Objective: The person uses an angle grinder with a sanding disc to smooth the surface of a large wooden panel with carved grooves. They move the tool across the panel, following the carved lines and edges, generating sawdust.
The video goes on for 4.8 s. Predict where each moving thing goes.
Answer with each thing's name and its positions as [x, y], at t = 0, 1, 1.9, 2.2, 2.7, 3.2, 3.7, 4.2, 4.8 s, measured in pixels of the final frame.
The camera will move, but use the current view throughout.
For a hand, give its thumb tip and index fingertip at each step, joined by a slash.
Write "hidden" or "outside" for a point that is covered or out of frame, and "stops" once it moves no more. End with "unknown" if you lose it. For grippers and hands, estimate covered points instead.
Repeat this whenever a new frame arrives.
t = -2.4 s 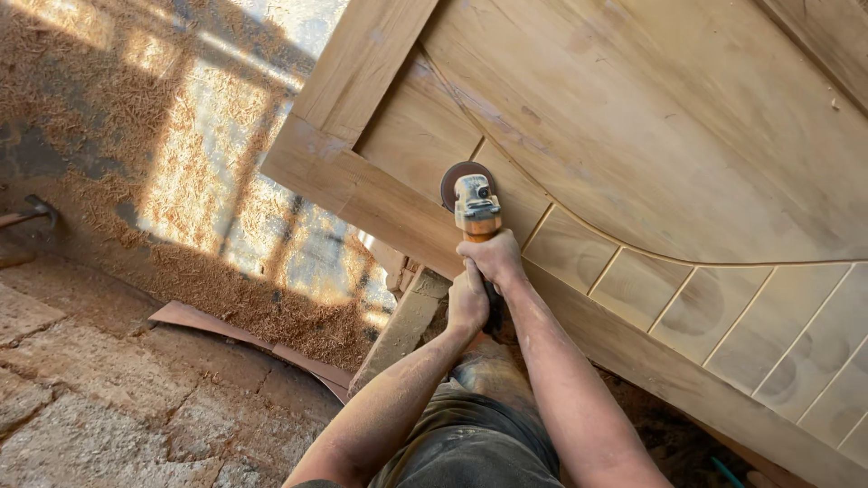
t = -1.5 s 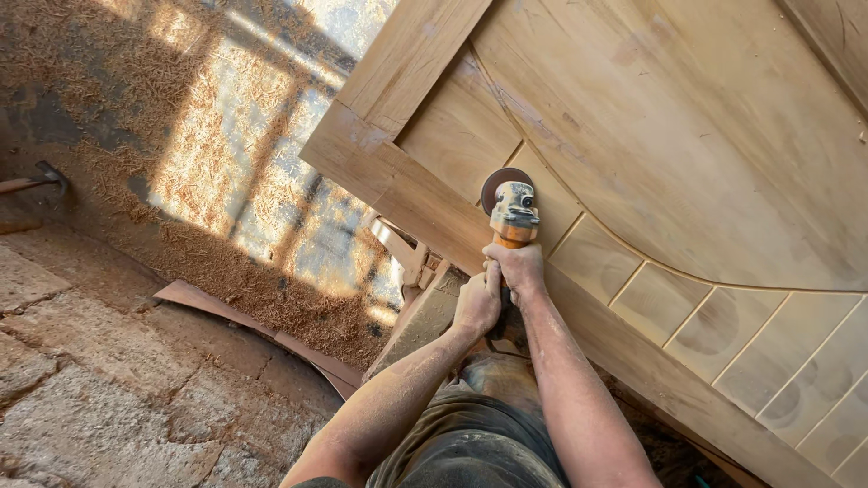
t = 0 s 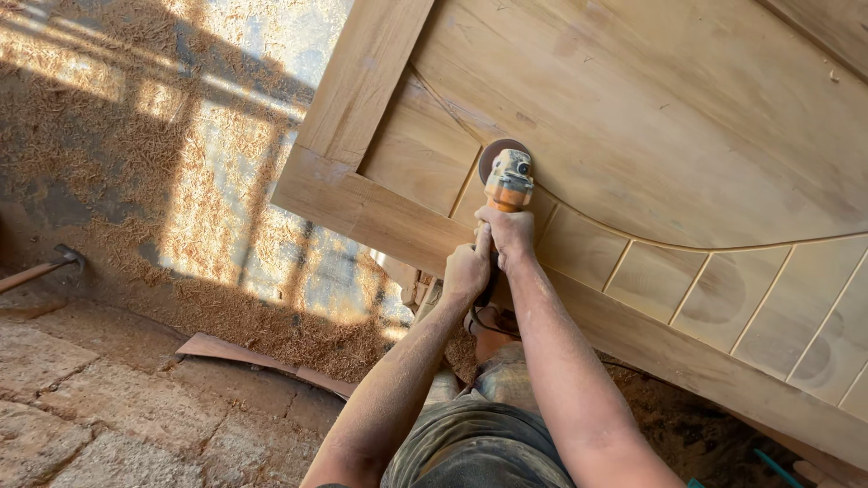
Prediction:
orange and black corded angle grinder: [506, 202] [426, 126] [423, 133] [404, 182] [430, 125] [400, 193] [463, 200] [426, 184] [487, 196]
left hand: [488, 228]/[487, 258] [414, 154]/[429, 187] [413, 162]/[438, 195] [400, 210]/[429, 236] [419, 149]/[445, 182] [395, 222]/[431, 242] [446, 229]/[463, 256] [419, 221]/[443, 245] [468, 225]/[483, 256]
right hand: [481, 211]/[486, 214] [404, 143]/[413, 144] [404, 154]/[412, 155] [390, 203]/[404, 201] [411, 144]/[417, 144] [385, 214]/[403, 208] [438, 217]/[444, 216] [410, 205]/[425, 204] [462, 211]/[467, 211]

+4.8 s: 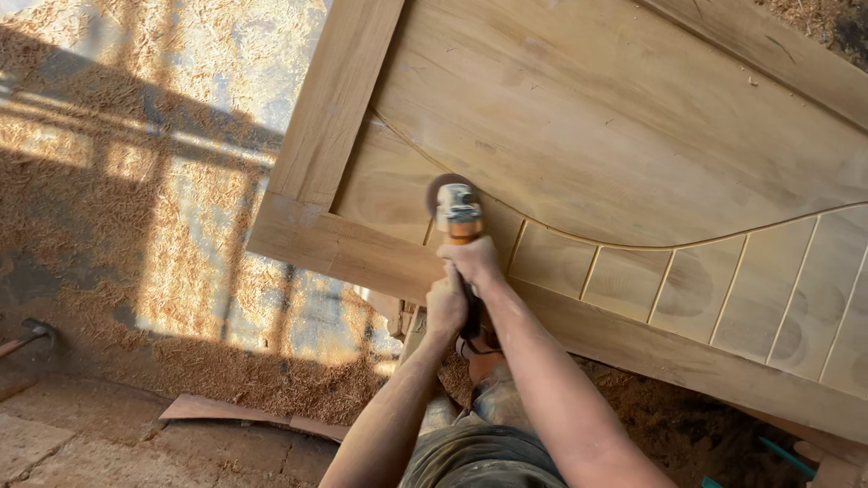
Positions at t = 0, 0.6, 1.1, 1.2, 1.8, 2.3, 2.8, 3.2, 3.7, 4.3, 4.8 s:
orange and black corded angle grinder: [465, 236] [520, 215] [405, 163] [395, 166] [484, 215] [638, 278] [635, 267] [577, 239] [471, 203] [541, 235] [471, 200]
left hand: [450, 265]/[468, 293] [505, 233]/[499, 264] [392, 194]/[411, 225] [381, 191]/[403, 224] [474, 239]/[484, 261] [629, 290]/[606, 316] [628, 282]/[606, 311] [568, 256]/[556, 290] [459, 225]/[466, 246] [527, 253]/[525, 273] [456, 225]/[466, 251]
right hand: [443, 253]/[448, 251] [497, 219]/[501, 220] [384, 182]/[392, 185] [373, 180]/[382, 185] [465, 228]/[472, 230] [613, 276]/[617, 278] [611, 270]/[614, 272] [555, 246]/[560, 246] [449, 212]/[455, 212] [517, 241]/[522, 241] [449, 213]/[456, 214]

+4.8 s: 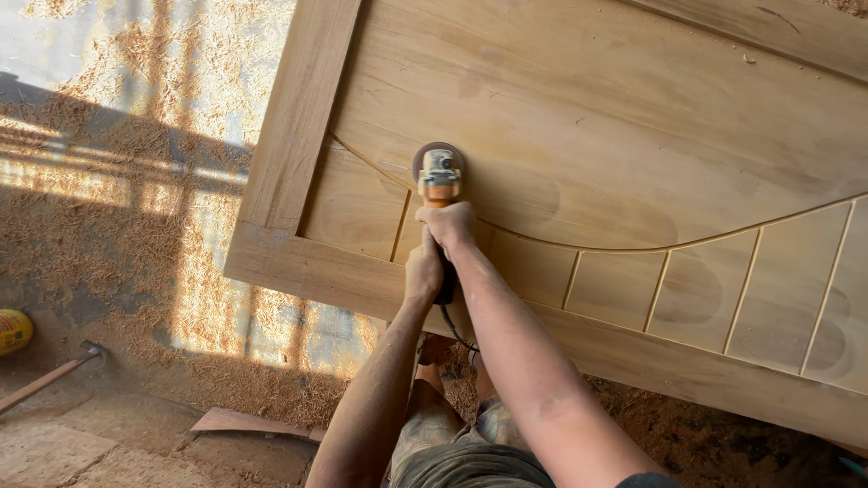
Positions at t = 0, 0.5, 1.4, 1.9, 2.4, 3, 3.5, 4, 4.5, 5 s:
orange and black corded angle grinder: [441, 199] [538, 235] [475, 201] [470, 214] [667, 296] [655, 283] [570, 245] [509, 236] [674, 285] [485, 195]
left hand: [424, 227]/[444, 250] [519, 255]/[514, 280] [466, 229]/[487, 254] [467, 239]/[493, 269] [646, 314]/[646, 350] [637, 296]/[625, 331] [549, 264]/[557, 297] [502, 267]/[527, 293] [662, 295]/[640, 319] [477, 226]/[504, 248]
right hand: [419, 214]/[429, 214] [511, 241]/[516, 241] [456, 218]/[464, 217] [454, 230]/[466, 230] [643, 303]/[647, 298] [629, 284]/[633, 285] [547, 252]/[553, 251] [499, 257]/[509, 254] [651, 285]/[655, 283] [472, 217]/[485, 216]

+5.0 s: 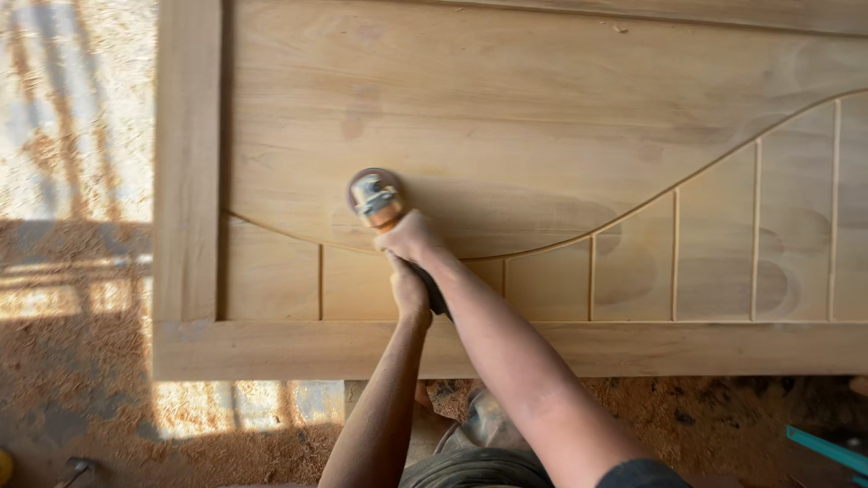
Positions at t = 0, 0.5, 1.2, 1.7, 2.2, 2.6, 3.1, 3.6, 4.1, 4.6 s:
orange and black corded angle grinder: [389, 220] [573, 196] [652, 177] [652, 164] [763, 153] [672, 145] [489, 135] [307, 156] [454, 151] [338, 129]
left hand: [388, 253]/[426, 264] [568, 217]/[589, 243] [643, 198]/[640, 235] [644, 188]/[659, 218] [760, 164]/[741, 201] [665, 162]/[666, 191] [481, 156]/[511, 180] [306, 187]/[353, 189] [440, 176]/[469, 204] [334, 153]/[376, 159]
right hand: [379, 246]/[396, 239] [556, 211]/[561, 204] [631, 190]/[634, 186] [635, 177]/[639, 168] [742, 160]/[742, 161] [649, 157]/[654, 156] [470, 151]/[473, 144] [304, 180]/[320, 170] [429, 168]/[434, 160] [333, 151]/[348, 143]

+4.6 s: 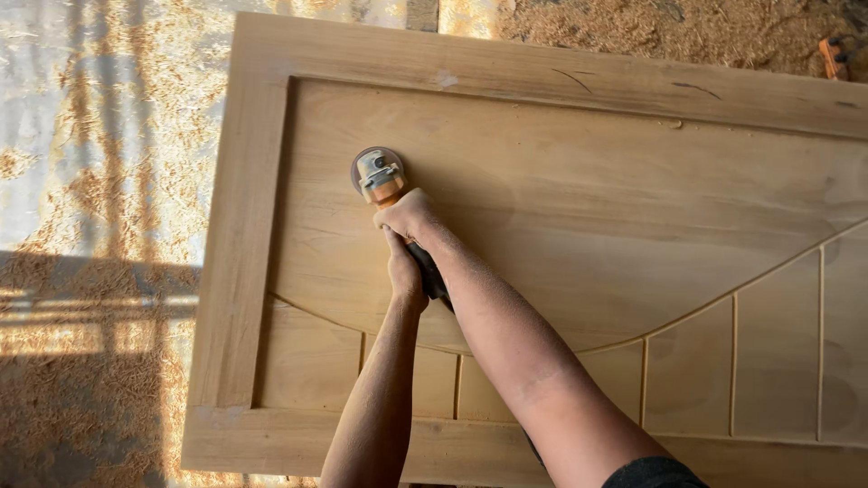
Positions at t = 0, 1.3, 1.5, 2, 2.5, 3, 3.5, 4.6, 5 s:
orange and black corded angle grinder: [392, 202] [471, 250] [567, 250] [729, 250] [579, 201] [395, 172] [364, 244] [483, 266] [571, 319]
left hand: [387, 230]/[426, 235] [461, 273]/[486, 272] [548, 269]/[568, 301] [717, 268]/[714, 300] [571, 223]/[593, 243] [389, 201]/[433, 217] [373, 274]/[420, 268] [494, 310]/[518, 321] [517, 457]/[511, 448]
right hand: [383, 223]/[398, 214] [451, 265]/[459, 238] [542, 255]/[550, 241] [707, 259]/[709, 248] [560, 217]/[563, 209] [382, 197]/[391, 188] [362, 273]/[375, 262] [470, 271]/[471, 268] [556, 320]/[552, 308]

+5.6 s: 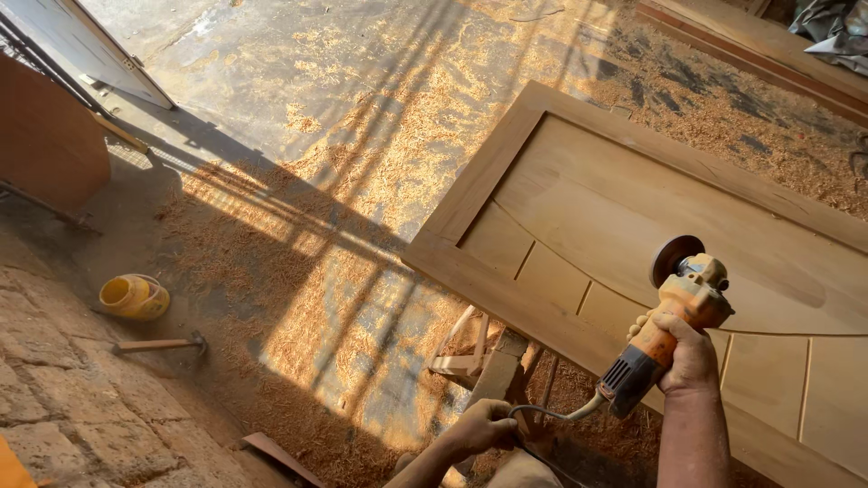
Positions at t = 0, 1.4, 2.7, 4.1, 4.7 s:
orange and black corded angle grinder: [666, 327] [554, 176] [701, 199] [556, 145] [542, 170]
left hand: [516, 423]/[519, 429] [485, 215]/[489, 234] [689, 196]/[688, 229] [541, 146]/[555, 175] [527, 175]/[541, 201]
right hand: [662, 316]/[652, 312] [546, 166]/[548, 172] [682, 192]/[685, 197] [541, 146]/[546, 152] [528, 167]/[533, 175]

